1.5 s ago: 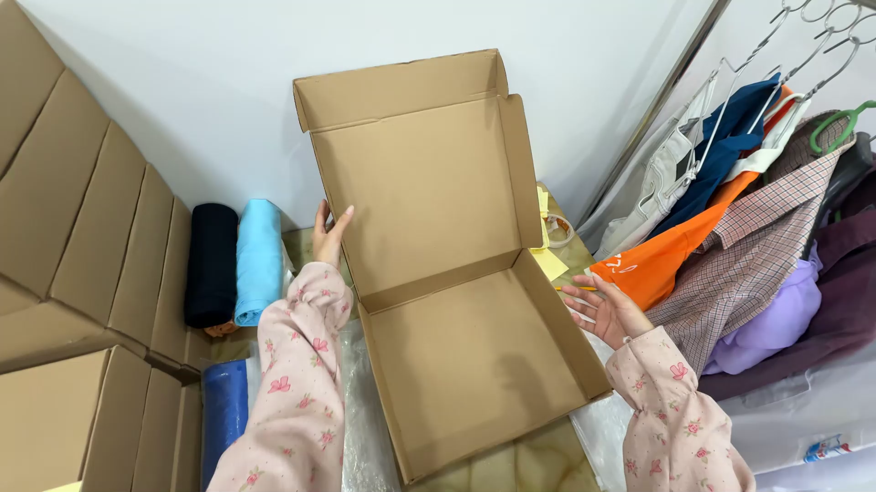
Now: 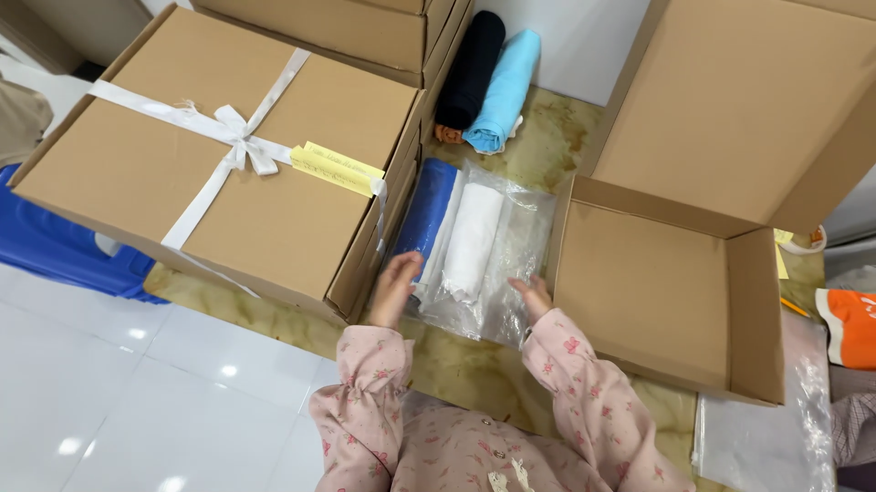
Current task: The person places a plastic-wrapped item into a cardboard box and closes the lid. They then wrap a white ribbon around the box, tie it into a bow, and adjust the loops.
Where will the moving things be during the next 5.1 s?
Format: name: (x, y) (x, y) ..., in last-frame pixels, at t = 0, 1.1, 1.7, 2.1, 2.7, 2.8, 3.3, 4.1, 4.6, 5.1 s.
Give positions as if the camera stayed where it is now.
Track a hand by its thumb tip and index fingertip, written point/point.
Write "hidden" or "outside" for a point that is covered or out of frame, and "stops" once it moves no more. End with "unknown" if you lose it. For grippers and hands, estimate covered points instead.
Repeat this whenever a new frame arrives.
white rolled cloth in clear plastic bag: (482, 249) (486, 234) (608, 240) (716, 289) (703, 261) (700, 260) (687, 256) (691, 254) (695, 262) (695, 262)
left hand: (419, 257)/(419, 254) (456, 251)/(447, 256) (562, 239)/(561, 259) (718, 261)/(694, 245) (656, 246)/(677, 226) (642, 245)/(669, 221) (653, 288)/(672, 275) (623, 286)/(630, 255) (609, 306)/(611, 264) (575, 281)/(573, 270)
right hand: (506, 278)/(533, 276) (508, 225)/(503, 224) (686, 235)/(680, 226) (778, 314)/(765, 312) (671, 300)/(671, 307) (667, 300)/(665, 307) (677, 316)/(672, 322) (683, 288)/(710, 278) (671, 309)/(722, 289) (676, 322)/(690, 318)

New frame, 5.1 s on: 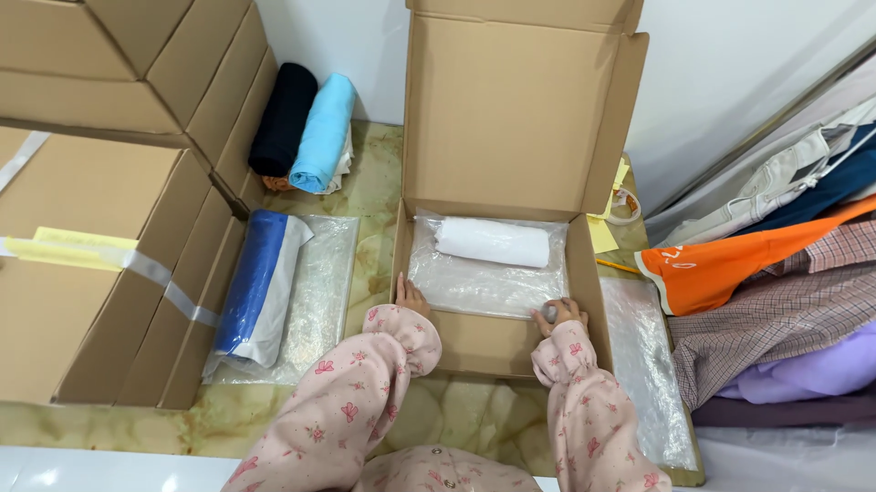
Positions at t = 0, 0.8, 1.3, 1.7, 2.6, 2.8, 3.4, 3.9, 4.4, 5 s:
blue and white rolled cloth in clear plastic bag: (276, 291) (276, 291) (309, 277) (316, 279) (333, 303) (388, 284) (518, 298) (512, 291) (507, 291) (509, 284)
left hand: (419, 297)/(417, 286) (296, 305)/(249, 291) (298, 299)/(251, 300) (304, 305)/(262, 303) (336, 266)/(351, 288) (373, 272)/(384, 292) (477, 273)/(478, 290) (491, 296)/(500, 253) (485, 300)/(490, 257) (487, 278)/(491, 244)
right hand: (530, 312)/(545, 304) (382, 320)/(380, 306) (358, 293)/(383, 292) (344, 295)/(362, 295) (349, 238)/(349, 243) (431, 248)/(431, 255) (551, 264)/(553, 264) (503, 349)/(500, 355) (530, 346)/(527, 348) (544, 329)/(543, 328)

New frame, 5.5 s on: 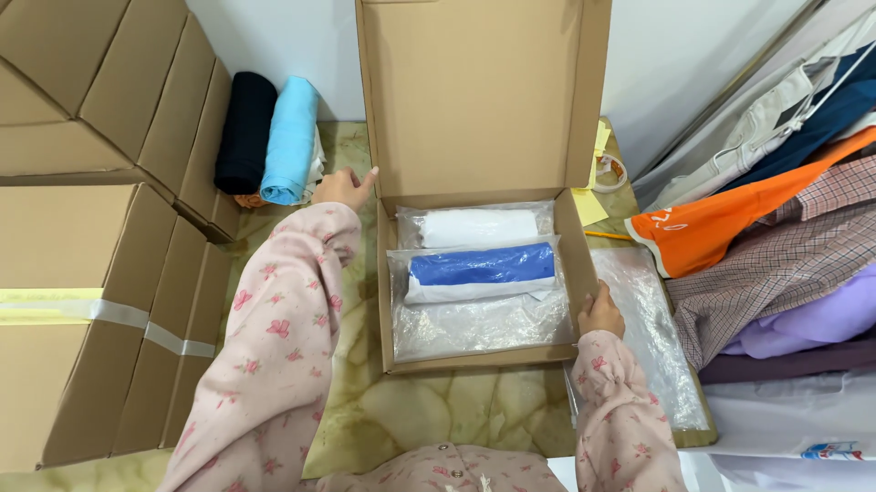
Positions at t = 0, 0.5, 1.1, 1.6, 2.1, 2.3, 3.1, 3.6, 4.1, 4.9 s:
brown cardboard mailer box: (476, 198) (479, 210) (438, 250) (413, 276) (410, 275) (411, 270) (414, 278) (415, 278) (414, 276) (414, 262)
left hand: (376, 169)/(358, 191) (373, 201)/(370, 209) (325, 263)/(304, 250) (290, 300)/(297, 294) (303, 333)/(300, 309) (311, 334)/(296, 316) (325, 340)/(313, 348) (324, 342)/(316, 352) (326, 340)/(319, 351) (328, 336)/(311, 341)
right hand: (588, 298)/(598, 282) (585, 298)/(593, 293) (554, 269)/(559, 267) (546, 264)/(533, 260) (535, 289)/(533, 268) (531, 294)/(532, 277) (515, 307)/(528, 305) (523, 308)/(535, 299) (519, 310)/(530, 286) (495, 339)/(527, 298)

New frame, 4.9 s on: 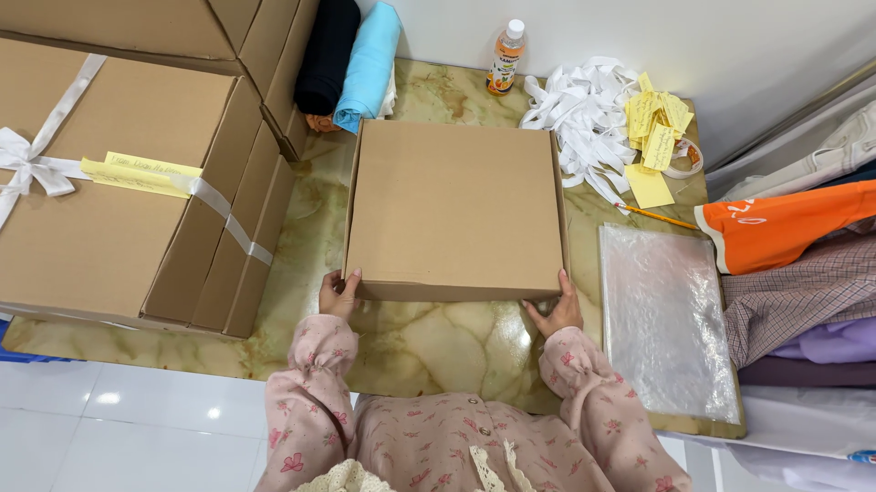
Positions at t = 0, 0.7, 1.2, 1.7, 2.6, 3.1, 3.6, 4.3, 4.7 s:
long white ribbon: hidden hidden (573, 183) (569, 178) (529, 197) (469, 207) (491, 238) (426, 267) (405, 415)
left hand: (361, 268)/(343, 271) (423, 233)/(403, 211) (471, 192)/(463, 170) (474, 195)/(468, 173) (507, 201)/(508, 206) (368, 179)/(370, 179) (494, 231)/(491, 237) (349, 254)/(376, 249) (360, 392)/(388, 375)
right hand: (521, 302)/(563, 267) (580, 259)/(579, 255) (572, 203)/(567, 194) (573, 200)/(574, 176) (555, 239)/(544, 243) (607, 192)/(597, 181) (517, 236)/(508, 238) (594, 289)/(581, 282) (486, 411)/(452, 406)

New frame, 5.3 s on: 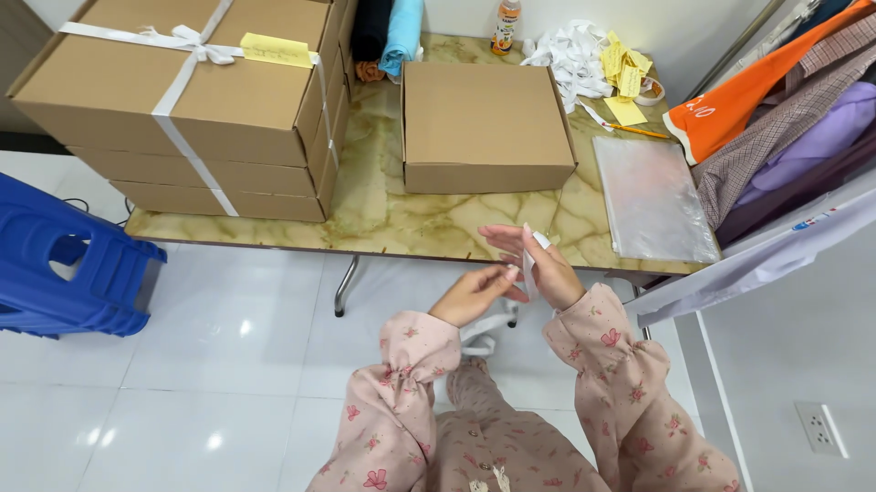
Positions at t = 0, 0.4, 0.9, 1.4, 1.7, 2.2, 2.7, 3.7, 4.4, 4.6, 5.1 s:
long white ribbon: (526, 273) (530, 262) (512, 274) (511, 267) (522, 256) (510, 256) (510, 244) (482, 250) (493, 216) (490, 195) (483, 138)
left hand: (517, 274)/(526, 277) (505, 296)/(503, 304) (469, 241)/(471, 248) (516, 241)/(507, 264) (487, 226)/(479, 244) (504, 235)/(497, 257) (495, 235)/(487, 251) (429, 221)/(417, 242) (415, 194)/(402, 207) (415, 186)/(400, 195) (405, 126)/(393, 135)
right hand: (526, 225)/(488, 225) (575, 205)/(538, 194) (587, 276)/(572, 275) (537, 270)/(535, 278) (574, 277)/(576, 281) (540, 252)/(541, 266) (536, 234)/(536, 249) (544, 247)/(549, 264) (583, 208)/(598, 226) (578, 189)/(596, 201) (566, 137)/(587, 142)

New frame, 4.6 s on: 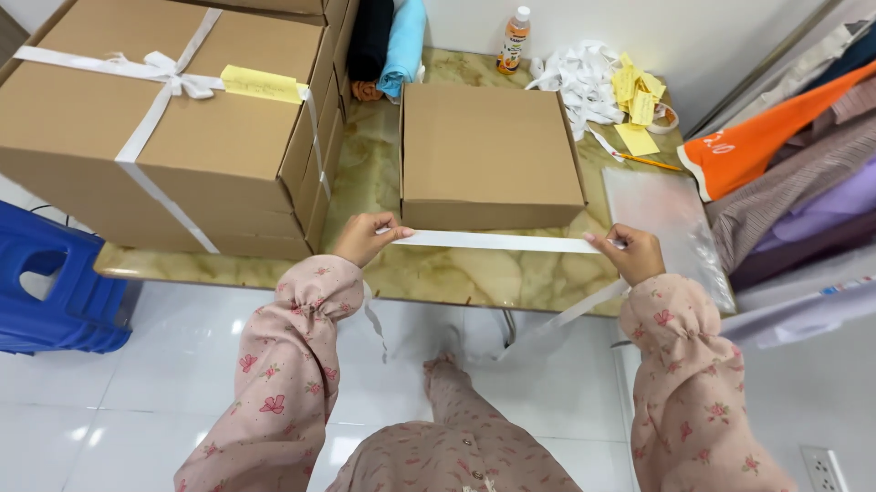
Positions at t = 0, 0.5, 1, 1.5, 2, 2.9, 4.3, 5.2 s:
brown cardboard mailer box: (490, 153) (490, 153) (490, 153) (490, 153) (484, 163) (480, 145) (482, 62) (482, 62)
long white ribbon: (493, 242) (486, 168) (483, 153) (484, 163) (481, 168) (474, 123) (472, 127) (476, 117)
left hand: (412, 232)/(396, 239) (404, 154)/(391, 162) (407, 138)/(395, 150) (396, 148)/(395, 155) (395, 157)/(395, 168) (368, 154)/(369, 159) (459, 123)/(464, 125) (478, 115)/(479, 118)
right hand: (589, 237)/(607, 251) (575, 171)/(597, 176) (562, 150)/(579, 158) (569, 162)/(570, 172) (562, 178)/(563, 184) (569, 152)/(562, 156) (485, 117)/(480, 123) (479, 107)/(476, 113)

